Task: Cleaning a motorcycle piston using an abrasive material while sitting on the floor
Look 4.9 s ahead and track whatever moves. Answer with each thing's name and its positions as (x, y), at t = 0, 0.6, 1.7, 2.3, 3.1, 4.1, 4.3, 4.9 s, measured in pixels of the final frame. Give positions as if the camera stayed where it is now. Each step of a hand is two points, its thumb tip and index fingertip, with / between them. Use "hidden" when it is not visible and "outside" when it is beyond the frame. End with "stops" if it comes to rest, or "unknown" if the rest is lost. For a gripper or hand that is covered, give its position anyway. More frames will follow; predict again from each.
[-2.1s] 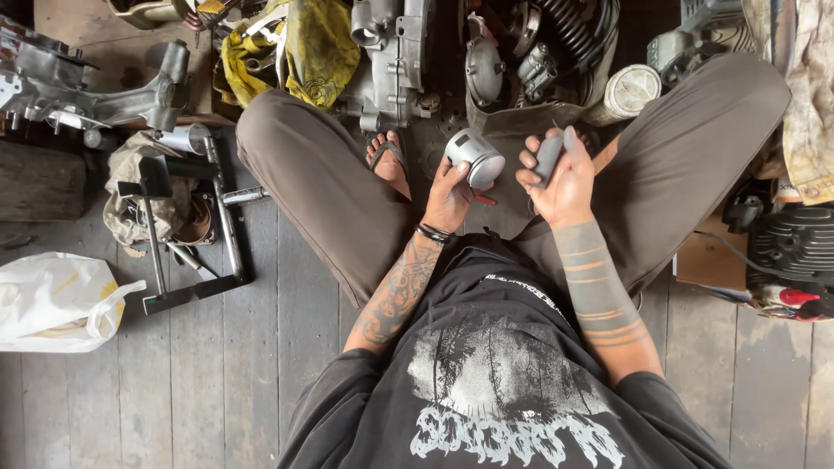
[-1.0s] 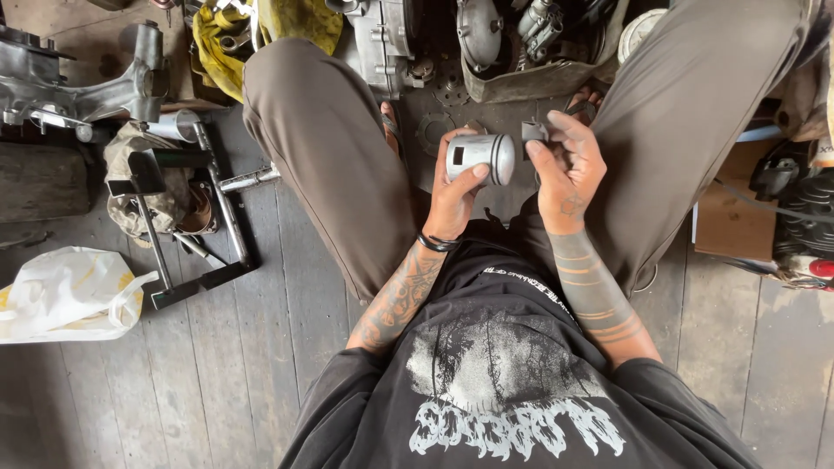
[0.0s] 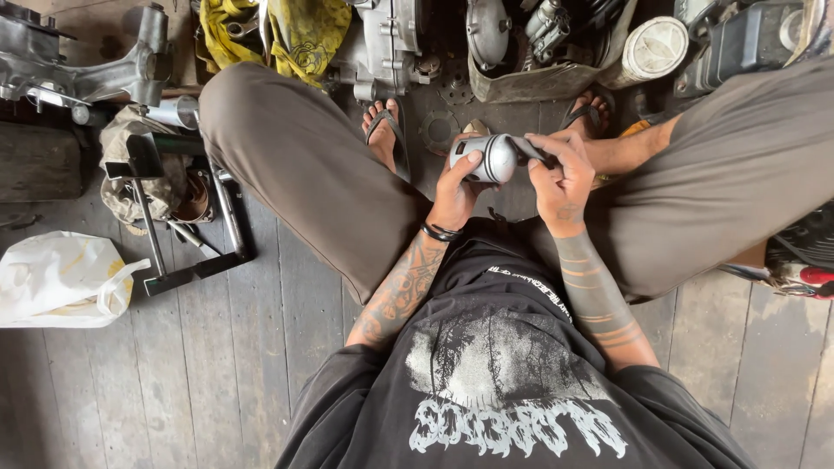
folded dark gray sandpaper: (532, 151) (531, 160) (541, 135) (537, 135) (512, 146) (512, 145) (514, 143) (510, 150)
right hand: (531, 160)/(527, 136) (527, 165)/(523, 150) (535, 132)/(538, 140) (530, 134)/(535, 144) (511, 152)/(502, 142) (512, 147)/(496, 137) (514, 143)/(499, 134) (507, 154)/(489, 145)

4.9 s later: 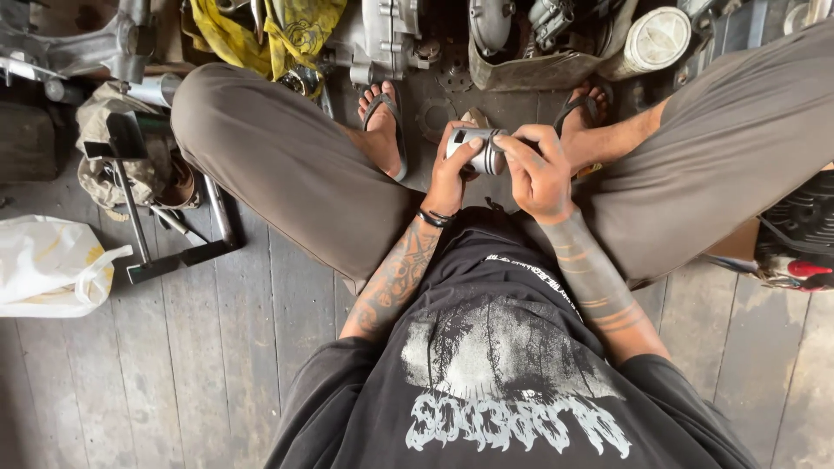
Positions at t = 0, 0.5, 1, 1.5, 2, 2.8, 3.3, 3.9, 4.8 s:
right hand: (512, 146)/(493, 136) (503, 148)/(488, 143) (507, 137)/(492, 132) (513, 133)/(494, 126) (509, 138)/(492, 134) (505, 150)/(485, 146) (511, 138)/(492, 138) (501, 153)/(483, 151) (510, 137)/(489, 136)

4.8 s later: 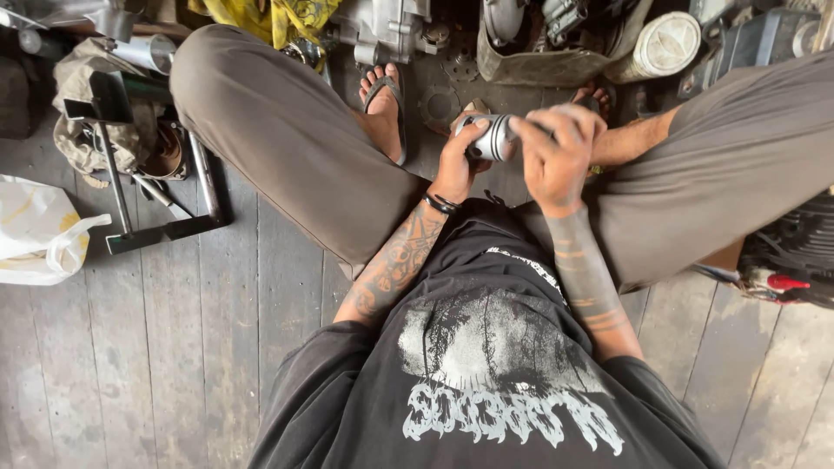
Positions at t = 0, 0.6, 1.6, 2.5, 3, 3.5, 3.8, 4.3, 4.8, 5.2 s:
silver motorcycle piston: (485, 137) (487, 129) (480, 122) (484, 123) (486, 126) (492, 127) (481, 125) (483, 118) (488, 126) (484, 130)
folded dark gray sandpaper: (534, 129) hidden hidden hidden (506, 138) (513, 141) (508, 130) (514, 123) (527, 129) (516, 138)
left hand: (483, 120)/(487, 122) (476, 112)/(483, 108) (473, 92)/(479, 109) (471, 99)/(477, 117) (483, 99)/(485, 114) (488, 106)/(490, 114) (475, 100)/(479, 111) (464, 94)/(469, 113) (473, 100)/(480, 111) (471, 107)/(481, 114)
right hand: (526, 125)/(504, 123) (502, 145)/(484, 137) (481, 176)/(489, 112) (479, 178)/(484, 125) (488, 149)/(494, 129) (494, 143)/(499, 127) (492, 142)/(501, 125) (493, 134)/(503, 113) (512, 131)/(518, 111) (489, 163)/(494, 143)

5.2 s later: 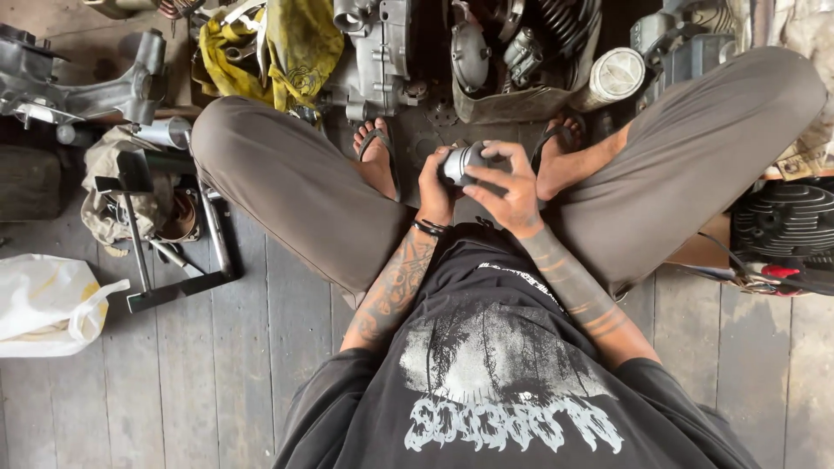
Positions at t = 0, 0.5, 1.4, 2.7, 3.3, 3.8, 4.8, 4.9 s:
folded dark gray sandpaper: (483, 164) (474, 160) (495, 158) (481, 163) (465, 168) (470, 165) hidden hidden
left hand: (444, 146)/(454, 151) (442, 148)/(453, 152) (455, 150)/(461, 156) (444, 143)/(453, 155) (440, 148)/(450, 156) (442, 144)/(451, 157) (435, 143)/(436, 148) (433, 144)/(431, 147)
right hand: (464, 189)/(465, 170) (462, 180)/(462, 166) (497, 147)/(507, 129) (472, 157)/(471, 151) (452, 183)/(455, 168) (465, 170)/(458, 146) (478, 162)/(466, 133) (478, 170)/(468, 140)

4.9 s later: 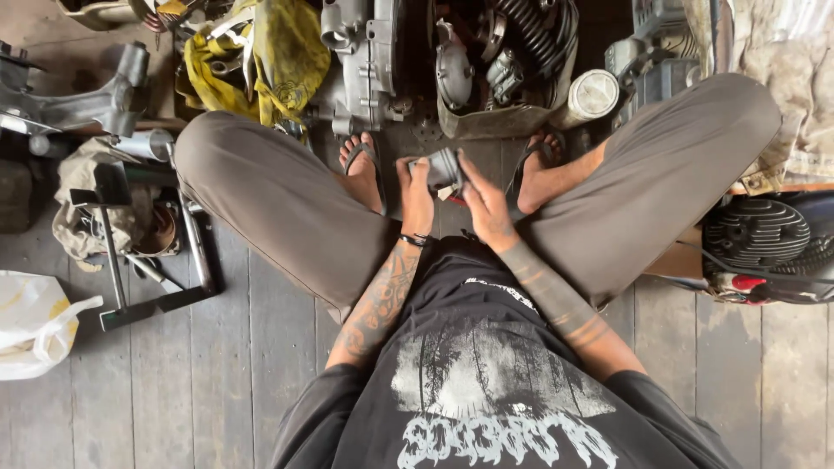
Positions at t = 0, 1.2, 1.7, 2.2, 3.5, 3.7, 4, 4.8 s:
left hand: (423, 158)/(421, 160) (447, 177)/(440, 166) (436, 170)/(427, 165) (422, 157)/(417, 159) (411, 153)/(413, 154) (413, 152)/(416, 154) (421, 155)/(425, 156) (423, 157)/(426, 159)
right hand: (468, 184)/(458, 154) (482, 173)/(470, 157) (480, 185)/(465, 154) (459, 207)/(464, 158) (461, 211)/(464, 161) (453, 220)/(466, 161) (460, 222)/(469, 160) (451, 215)/(455, 154)

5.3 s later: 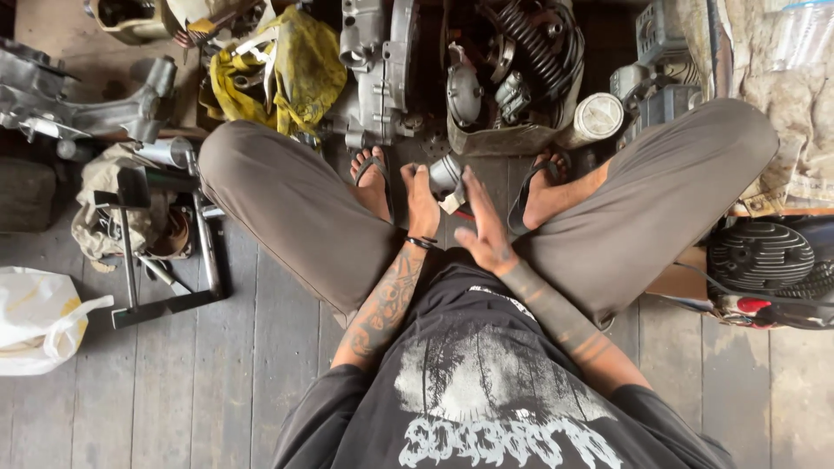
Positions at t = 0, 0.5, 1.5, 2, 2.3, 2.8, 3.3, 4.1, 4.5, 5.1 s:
silver motorcycle piston: (446, 175) (447, 177) (450, 178) (452, 180) (446, 175) (452, 175) (448, 176) (451, 183) stops
left hand: (423, 165)/(427, 169) (427, 166)/(431, 167) (430, 170)/(434, 169) (430, 171)/(433, 174) (427, 170)/(429, 170) (433, 165)/(439, 167) (422, 165)/(429, 166) (431, 161)/(440, 165) (438, 166)/(448, 172) (441, 162)/(451, 171)
right hand: (453, 233)/(463, 174) (451, 237)/(463, 173) (451, 231)/(468, 165) (453, 227)/(467, 166) (450, 231)/(463, 168) (446, 235)/(465, 163) (448, 231)/(466, 162) (456, 221)/(468, 156) (465, 208)/(472, 154) (449, 231)/(463, 160)

